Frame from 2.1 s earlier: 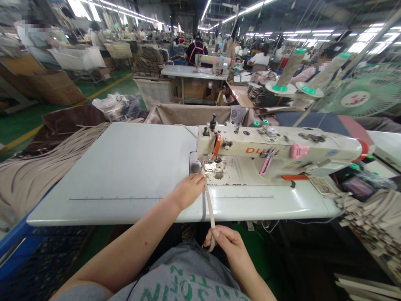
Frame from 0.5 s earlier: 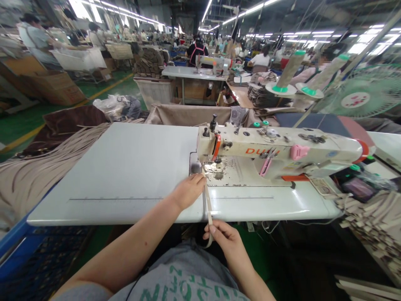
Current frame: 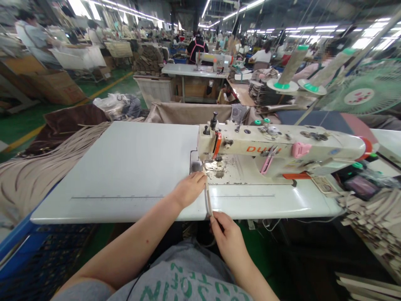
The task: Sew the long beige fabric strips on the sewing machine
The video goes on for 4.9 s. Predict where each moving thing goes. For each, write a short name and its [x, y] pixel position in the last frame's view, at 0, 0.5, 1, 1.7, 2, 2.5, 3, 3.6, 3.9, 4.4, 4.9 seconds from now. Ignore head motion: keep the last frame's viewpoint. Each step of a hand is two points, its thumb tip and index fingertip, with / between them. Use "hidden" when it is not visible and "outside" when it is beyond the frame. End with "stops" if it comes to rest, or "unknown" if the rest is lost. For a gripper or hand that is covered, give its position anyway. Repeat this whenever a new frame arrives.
right hand: [212, 217]/[207, 218] [212, 217]/[207, 228] [212, 228]/[208, 243] [260, 162]/[265, 147] [261, 132]/[264, 125] [228, 177]/[228, 178] [208, 199]/[208, 205] [211, 218]/[208, 233] [212, 223]/[208, 241] [209, 230]/[209, 242] [212, 221]/[208, 226]

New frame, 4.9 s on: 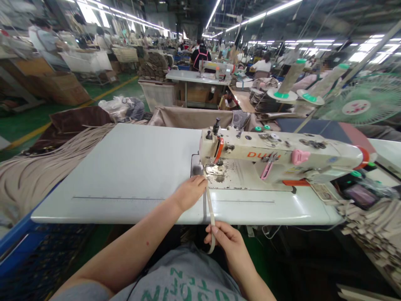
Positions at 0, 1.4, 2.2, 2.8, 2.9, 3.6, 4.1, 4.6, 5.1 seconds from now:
right hand: [212, 225]/[207, 230] [211, 232]/[206, 247] [211, 229]/[206, 235] [213, 228]/[208, 237] [213, 228]/[208, 237] [213, 228]/[208, 239] [206, 234]/[209, 240] [210, 227]/[206, 233] [213, 225]/[208, 238]

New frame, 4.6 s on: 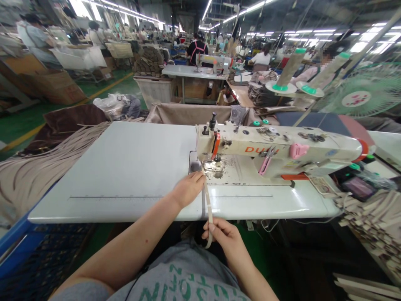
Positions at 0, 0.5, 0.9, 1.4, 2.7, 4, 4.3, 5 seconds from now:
right hand: [208, 223]/[205, 228] [212, 221]/[207, 233] [211, 223]/[206, 236] [210, 223]/[205, 238] [210, 223]/[206, 230] [210, 225]/[207, 239] [205, 225]/[206, 231] [210, 216]/[205, 225]

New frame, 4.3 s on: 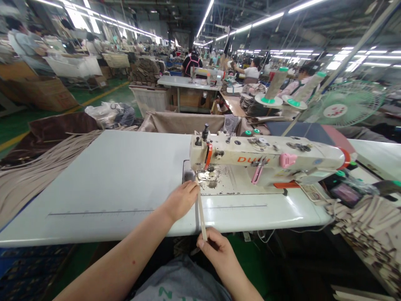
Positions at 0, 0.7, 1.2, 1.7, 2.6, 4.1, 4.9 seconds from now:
right hand: [198, 240]/[200, 247] [203, 230]/[198, 240] [204, 234]/[199, 248] [203, 236]/[199, 251] [203, 234]/[198, 240] [204, 237]/[200, 254] [200, 234]/[196, 238]

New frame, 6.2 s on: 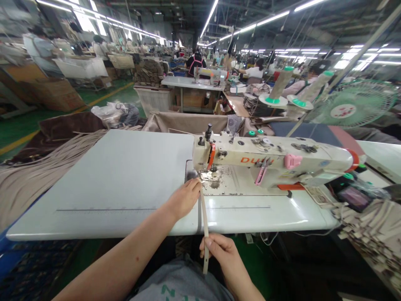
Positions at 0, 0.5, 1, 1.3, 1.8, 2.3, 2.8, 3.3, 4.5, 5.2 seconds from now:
right hand: [205, 236]/[201, 250] [203, 244]/[202, 259] [205, 236]/[200, 239] [206, 237]/[201, 244] [207, 234]/[202, 246] [207, 235]/[202, 249] [205, 237]/[200, 242] [201, 240]/[200, 244] [207, 234]/[202, 249] [204, 239]/[201, 255]

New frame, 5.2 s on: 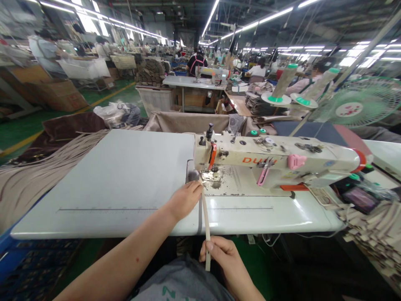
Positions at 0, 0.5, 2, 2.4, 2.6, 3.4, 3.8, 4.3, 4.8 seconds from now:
right hand: [205, 240]/[202, 256] [203, 238]/[202, 241] [206, 237]/[203, 251] [206, 237]/[203, 251] [205, 239]/[202, 255] [206, 237]/[201, 245] [206, 238]/[202, 250] [206, 237]/[202, 250] [206, 240]/[203, 254]

